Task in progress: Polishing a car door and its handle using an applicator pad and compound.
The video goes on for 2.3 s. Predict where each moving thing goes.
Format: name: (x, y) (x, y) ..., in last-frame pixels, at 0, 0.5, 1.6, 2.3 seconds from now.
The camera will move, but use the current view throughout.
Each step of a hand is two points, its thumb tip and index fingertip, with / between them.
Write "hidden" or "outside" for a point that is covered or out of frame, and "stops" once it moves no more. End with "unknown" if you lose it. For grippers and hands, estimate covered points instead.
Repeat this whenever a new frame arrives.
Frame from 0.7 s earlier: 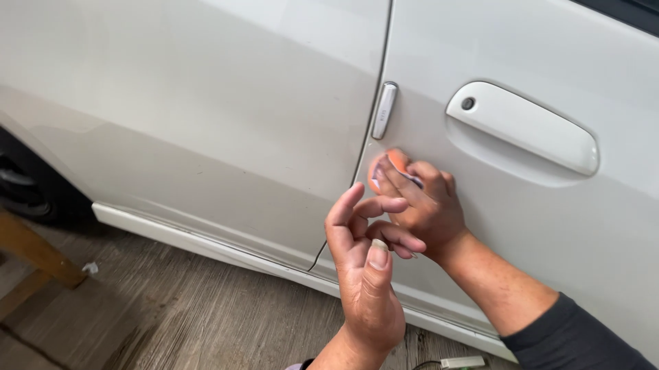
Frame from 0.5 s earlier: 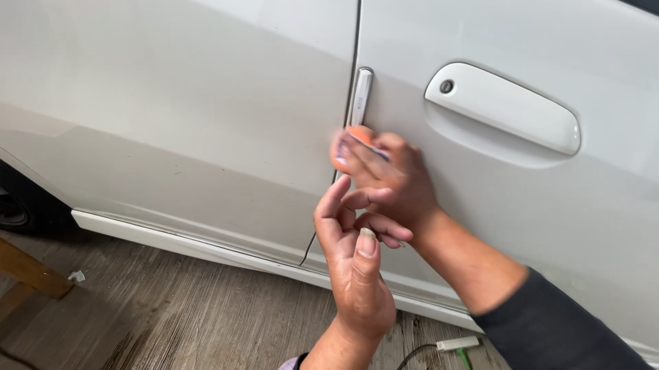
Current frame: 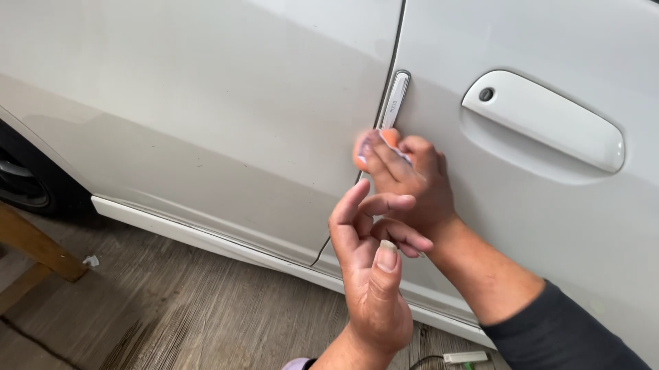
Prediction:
orange foam applicator pad: (377, 150) (404, 166) (419, 121) (446, 93)
left hand: (389, 245)/(363, 180) (391, 245)/(371, 184) (403, 254)/(383, 188) (417, 272)/(392, 196)
right hand: (373, 172)/(371, 146) (393, 187)/(384, 166) (425, 128)/(414, 123) (464, 107)/(456, 80)

